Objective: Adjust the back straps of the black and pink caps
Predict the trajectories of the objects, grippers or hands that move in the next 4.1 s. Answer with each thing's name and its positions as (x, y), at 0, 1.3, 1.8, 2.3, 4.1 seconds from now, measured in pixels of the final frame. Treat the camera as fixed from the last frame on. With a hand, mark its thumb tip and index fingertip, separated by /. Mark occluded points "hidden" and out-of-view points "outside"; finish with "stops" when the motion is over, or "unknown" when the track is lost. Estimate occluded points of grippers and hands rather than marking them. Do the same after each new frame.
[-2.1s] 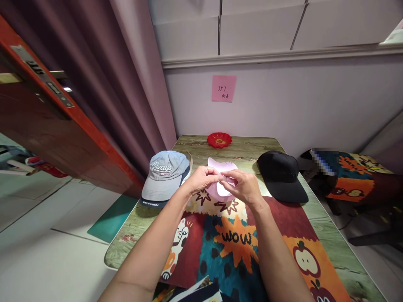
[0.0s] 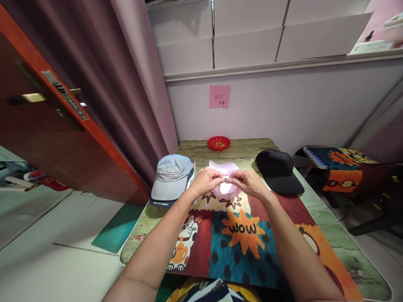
pink baseball cap: (225, 180) (224, 183) (205, 177) (230, 179) hidden
right hand: (228, 180)/(230, 184) (238, 177)/(222, 177) (246, 195)/(232, 194) (258, 194)/(259, 187) unknown

